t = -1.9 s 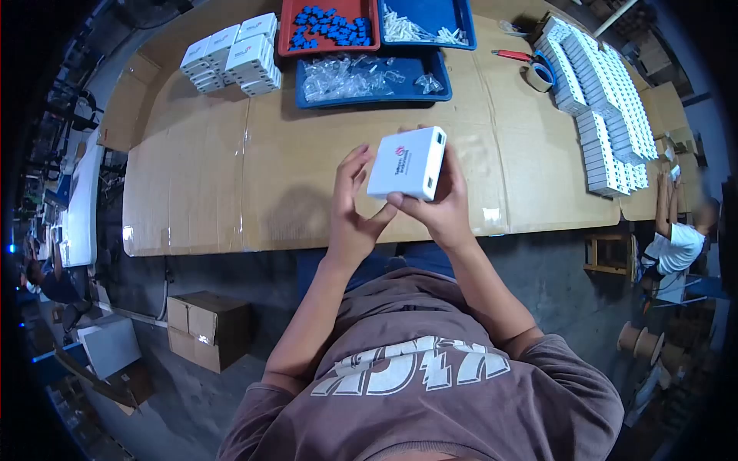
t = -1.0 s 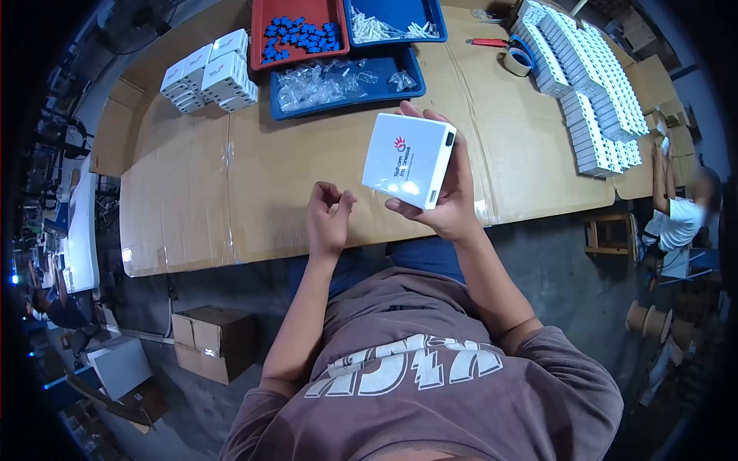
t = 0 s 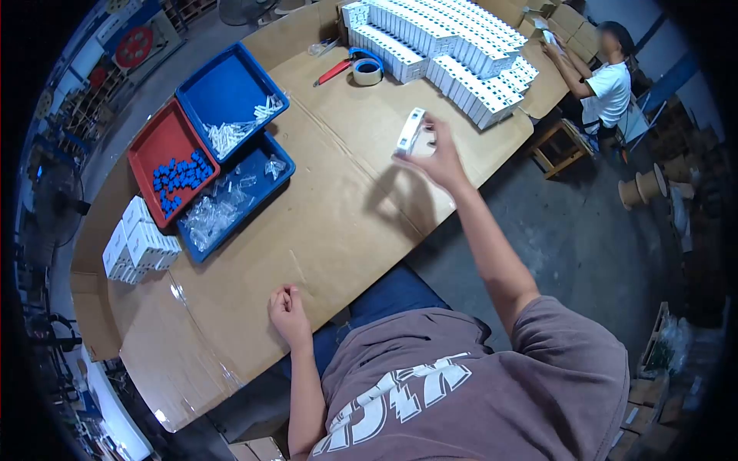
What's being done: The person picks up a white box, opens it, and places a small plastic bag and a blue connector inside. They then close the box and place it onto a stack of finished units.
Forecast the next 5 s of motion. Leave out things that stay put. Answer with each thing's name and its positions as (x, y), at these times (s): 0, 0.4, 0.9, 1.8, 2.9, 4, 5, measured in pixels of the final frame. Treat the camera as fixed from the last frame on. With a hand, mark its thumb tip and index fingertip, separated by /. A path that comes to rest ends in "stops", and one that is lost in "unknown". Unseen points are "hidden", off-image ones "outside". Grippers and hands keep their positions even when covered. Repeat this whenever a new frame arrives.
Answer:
white box with red logo: (409, 133) (460, 50) (453, 46) hidden hidden hidden hidden
white box base: hidden hidden hidden hidden (130, 225) (92, 211) (270, 315)
white box lid with logo: (136, 212) (136, 212) (136, 212) (136, 212) (136, 212) (93, 201) (270, 308)
left hand: (294, 290)/(290, 308) (294, 287)/(293, 304) (296, 285)/(297, 299) (296, 285)/(295, 290) (211, 338)/(196, 335) (211, 335)/(197, 333) (244, 309)/(268, 290)
right hand: (398, 156)/(425, 114) (439, 56)/(475, 48) (433, 49)/(465, 44) (399, 152)/(399, 140) (124, 212)/(136, 194) (100, 197)/(90, 181) (282, 338)/(242, 301)

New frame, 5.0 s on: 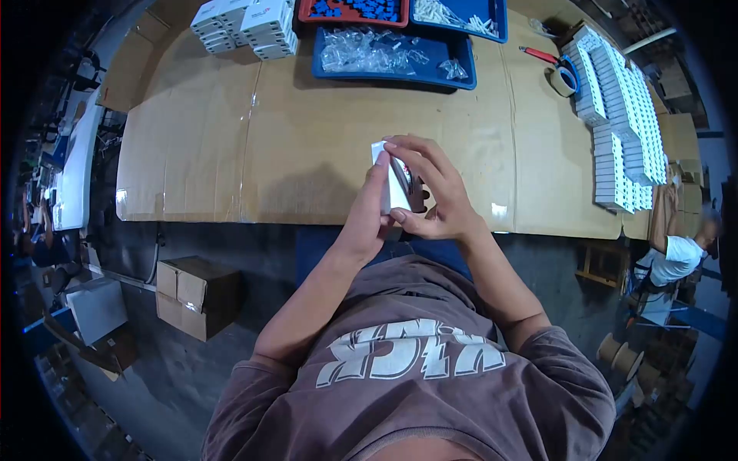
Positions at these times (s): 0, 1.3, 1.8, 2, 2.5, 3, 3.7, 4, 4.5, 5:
white box base: (389, 182) (362, 169) (360, 167) (358, 169) (358, 168) (363, 182) (358, 190) (357, 200) (360, 208) (349, 165)
white box lid with logo: (399, 176) (373, 167) (368, 165) (366, 167) (368, 166) (372, 179) (367, 188) (369, 193) (373, 200) (363, 168)
left hand: (374, 155)/(407, 160) (347, 159)/(358, 135) (365, 180)/(346, 135) (364, 187)/(344, 138) (371, 188)/(342, 138) (391, 219)/(346, 141) (369, 232)/(348, 155) (368, 253)/(346, 162) (372, 264)/(348, 164) (334, 180)/(354, 140)
right hand: (395, 216)/(391, 146) (365, 197)/(373, 147) (381, 201)/(375, 166) (382, 201)/(374, 168) (393, 195)/(377, 170) (365, 186)/(366, 150) (368, 194)/(359, 163) (378, 197)/(364, 201) (384, 198)/(364, 216) (378, 208)/(386, 152)

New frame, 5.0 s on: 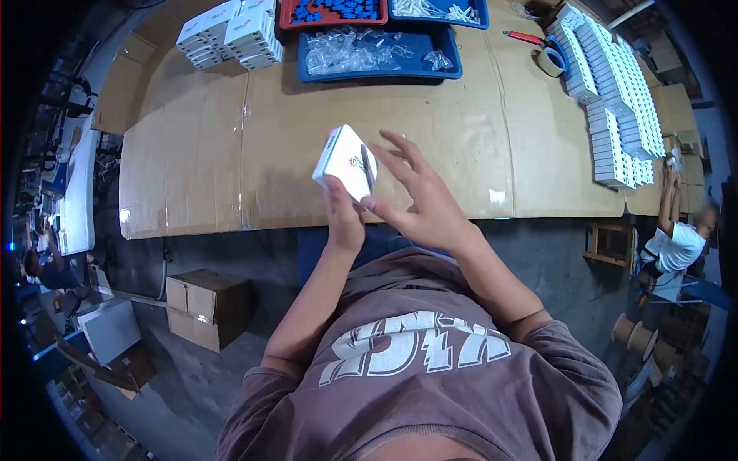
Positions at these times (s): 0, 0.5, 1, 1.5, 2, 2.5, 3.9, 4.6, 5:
white box base: (338, 164) (372, 191) (374, 193) (396, 191) (363, 167) (360, 166) (365, 160) stops
white box lid with logo: (352, 165) (380, 191) (389, 195) (433, 188) (447, 149) (423, 152) (418, 164) stops
small clear plastic bag: hidden hidden hidden hidden hidden hidden (373, 55) (387, 119) (378, 135)
left hand: (323, 179)/(342, 139) (338, 159)/(382, 150) (343, 164)/(383, 155) (355, 165)/(396, 159) (359, 173)/(343, 144) (354, 190)/(337, 151) (357, 180)/(334, 142) (368, 124)/(370, 123) (355, 131)/(358, 134)
right hand: (370, 202)/(373, 147) (373, 227)/(366, 157) (380, 223)/(376, 159) (430, 207)/(416, 147) (448, 147)/(453, 127) (421, 173)/(418, 135) (378, 51)/(376, 49) (403, 119)/(401, 116) (404, 136)/(396, 135)

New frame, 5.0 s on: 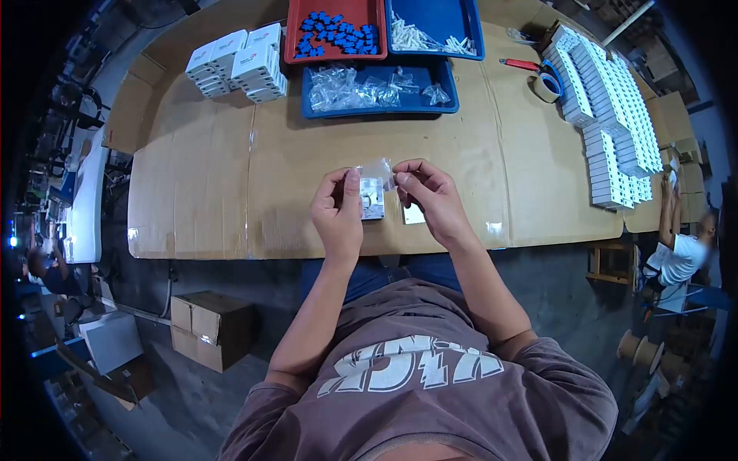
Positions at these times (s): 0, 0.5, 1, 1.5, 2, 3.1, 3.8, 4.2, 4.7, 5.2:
small clear plastic bag: (376, 176) (378, 194) (376, 198) (374, 197) (375, 196) (372, 213) (392, 234) (395, 224) (403, 224) (402, 220)
left hand: (354, 173)/(358, 175) (363, 189)/(362, 189) (361, 193)/(360, 191) (355, 190)/(356, 189) (363, 195)/(348, 178) (368, 201)/(383, 201) (384, 211)/(409, 213) (383, 204)/(408, 209) (390, 203)/(420, 217) (391, 200)/(418, 214)
right hand: (400, 177)/(393, 175) (397, 193)/(393, 188) (395, 197)/(388, 195) (395, 194)/(386, 188) (396, 195)/(390, 197) (410, 184)/(401, 185) (394, 211)/(373, 217) (412, 189)/(390, 194) (466, 52)/(462, 50) (451, 46)/(443, 46)

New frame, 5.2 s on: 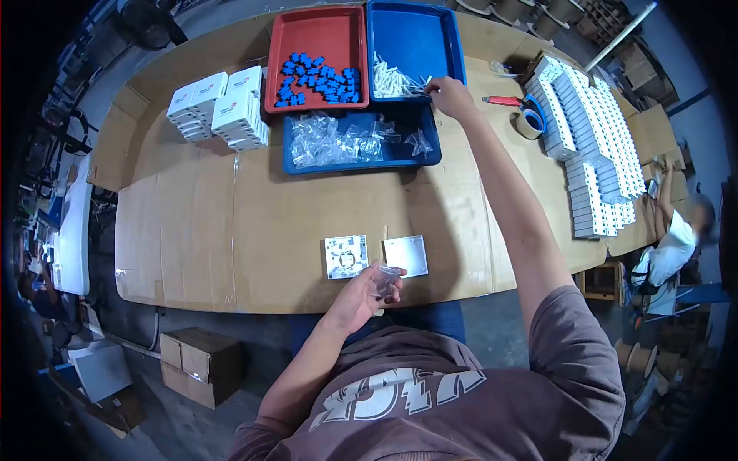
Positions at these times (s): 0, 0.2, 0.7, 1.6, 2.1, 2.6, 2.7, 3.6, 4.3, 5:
small clear plastic bag: (386, 281) (390, 282) (388, 282) (378, 280) (374, 289) (363, 277) (365, 276) (350, 265) (345, 294) (376, 275)
thin translucent tube: hidden hidden (422, 88) (386, 265) (375, 280) hidden hidden hidden hidden hidden
white wall plug: hidden hidden hidden hidden hidden hidden (404, 90) (366, 227) (345, 301) (374, 286)
left hand: (375, 263)/(402, 274) (380, 263)/(407, 274) (374, 265)/(405, 274) (362, 257)/(393, 258) (362, 261)/(386, 266) (346, 257)/(378, 267) (348, 257)/(380, 267) (323, 251)/(367, 246) (321, 273)/(359, 274) (358, 261)/(390, 263)
right hand: (434, 90)/(426, 90) (430, 92)/(425, 91) (426, 94)/(423, 92) (395, 269)/(393, 263) (372, 291)/(370, 282) (422, 98)/(420, 94) (405, 92)/(404, 88) (373, 227)/(367, 214) (354, 296)/(347, 295) (432, 111)/(428, 108)

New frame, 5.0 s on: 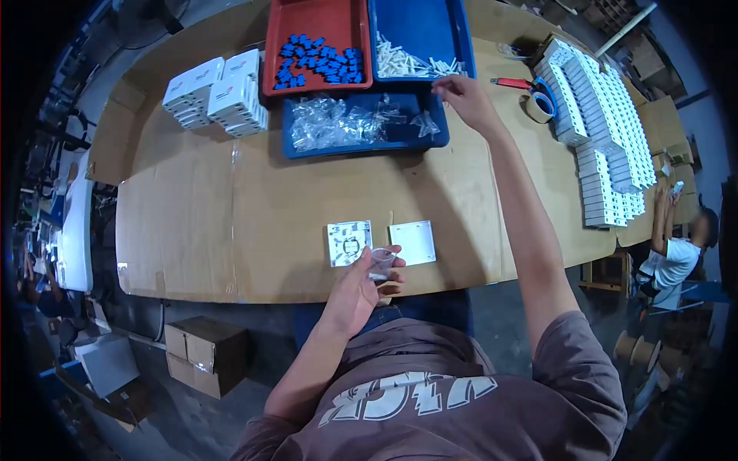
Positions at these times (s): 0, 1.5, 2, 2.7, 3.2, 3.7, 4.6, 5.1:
small clear plastic bag: (381, 264) (375, 261) (351, 249) (364, 280) (376, 268) (379, 267) (362, 256) (362, 275)
white wall plug: (378, 275) (373, 274) (353, 266) (363, 295) (375, 281) (379, 278) (363, 273) (360, 286)
white wall plug: hidden (405, 62) (408, 74) (362, 280) (376, 276) (378, 275) (362, 270) (360, 282)
white wall plug: hidden hidden hidden hidden hidden (402, 67) (368, 232) (362, 276)
left hand: (362, 249)/(395, 251) (356, 247)/(388, 247) (320, 234)/(365, 224) (331, 264)/(376, 248) (346, 256)/(379, 244) (358, 252)/(392, 250) (332, 243)/(378, 234) (337, 258)/(371, 250)
right hand: (439, 90)/(434, 88) (405, 70)/(408, 65) (412, 71)/(407, 67) (381, 272)/(360, 268) (375, 261)/(366, 258) (401, 70)/(409, 67) (382, 232)/(374, 219) (373, 265)/(362, 257)

